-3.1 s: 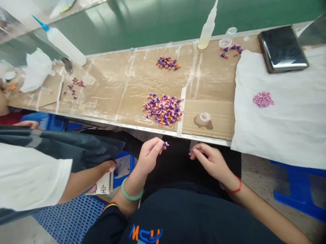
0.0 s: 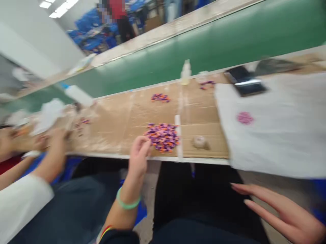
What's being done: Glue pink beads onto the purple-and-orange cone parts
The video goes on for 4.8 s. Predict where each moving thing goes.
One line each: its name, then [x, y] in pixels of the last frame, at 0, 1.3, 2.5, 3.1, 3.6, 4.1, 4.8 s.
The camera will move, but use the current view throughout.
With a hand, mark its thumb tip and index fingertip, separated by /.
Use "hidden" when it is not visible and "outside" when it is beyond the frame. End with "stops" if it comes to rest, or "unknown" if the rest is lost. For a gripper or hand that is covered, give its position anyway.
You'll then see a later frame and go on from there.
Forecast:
purple-and-orange cone part: hidden [191, 165] [216, 151] [212, 154] [203, 154] [191, 156] [191, 151]
left hand: [152, 141]/[149, 144] [191, 164]/[191, 166] [228, 153]/[227, 160] [221, 157]/[218, 163] [206, 152]/[204, 155] [196, 159]/[194, 157] [194, 156]/[189, 154]

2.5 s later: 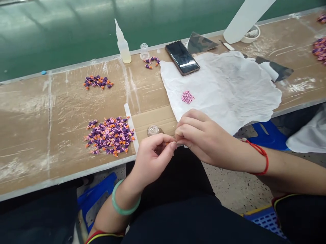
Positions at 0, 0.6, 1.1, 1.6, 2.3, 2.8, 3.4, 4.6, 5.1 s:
purple-and-orange cone part: [167, 144] [164, 149] [155, 153] [145, 156] [137, 161] [149, 165] [149, 163] hidden hidden
tiny pink bead: hidden hidden hidden hidden [147, 153] [154, 162] [154, 161] hidden hidden
left hand: [177, 143]/[177, 150] [171, 149]/[170, 157] [157, 150]/[156, 153] [150, 158]/[149, 156] [141, 166]/[136, 165] [151, 171]/[144, 169] [153, 172]/[145, 169] [117, 142]/[118, 139] [83, 100]/[85, 99]
right hand: [179, 136]/[180, 146] [177, 143]/[181, 151] [167, 139]/[171, 148] [156, 127]/[161, 133] [147, 152]/[155, 156] [157, 161]/[166, 169] [158, 160]/[165, 169] unknown

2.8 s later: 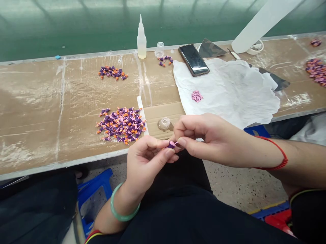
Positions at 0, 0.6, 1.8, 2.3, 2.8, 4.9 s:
left hand: [175, 149]/[166, 149] [177, 150]/[168, 149] [129, 130]/[130, 128] [98, 86]/[99, 86] [98, 74]/[98, 74] unknown

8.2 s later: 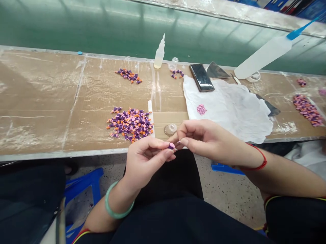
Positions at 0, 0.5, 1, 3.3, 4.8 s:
purple-and-orange cone part: [172, 146] [182, 151] [183, 152] hidden hidden
tiny pink bead: [179, 142] [185, 150] [186, 152] hidden hidden
left hand: [178, 151]/[169, 149] [188, 158]/[179, 156] [189, 157]/[181, 156] [136, 74]/[133, 73] [180, 146]/[179, 149]
right hand: [181, 146]/[187, 147] [188, 151]/[192, 156] [192, 150]/[195, 159] outside/[266, 228] [210, 111]/[209, 114]

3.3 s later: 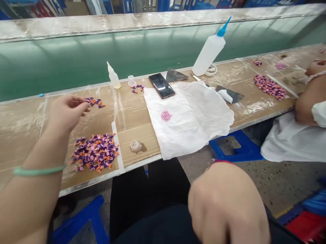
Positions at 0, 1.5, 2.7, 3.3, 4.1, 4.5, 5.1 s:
purple-and-orange cone part: hidden [132, 171] [145, 163] [143, 166] [128, 166] [125, 168] [115, 172]
left hand: [88, 106]/[87, 104] [131, 169]/[132, 173] [148, 158]/[144, 164] [143, 164]/[141, 170] [130, 168]/[127, 168] [128, 171]/[127, 170] [116, 176]/[114, 174]
right hand: outside [173, 117]/[172, 121] [146, 158]/[152, 163] [147, 161]/[148, 167] [141, 146]/[144, 150] [138, 144]/[141, 147] [119, 169]/[126, 171]

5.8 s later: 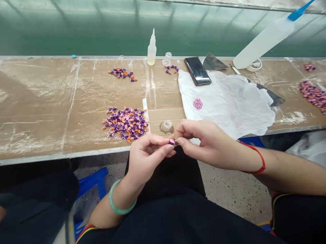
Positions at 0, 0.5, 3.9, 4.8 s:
left hand: [176, 147]/[169, 144] [174, 145]/[165, 143] [146, 160]/[142, 166] [146, 160]/[146, 163]
right hand: [179, 140]/[182, 146] [177, 140]/[179, 147] [204, 109]/[203, 110] [201, 111]/[200, 112]

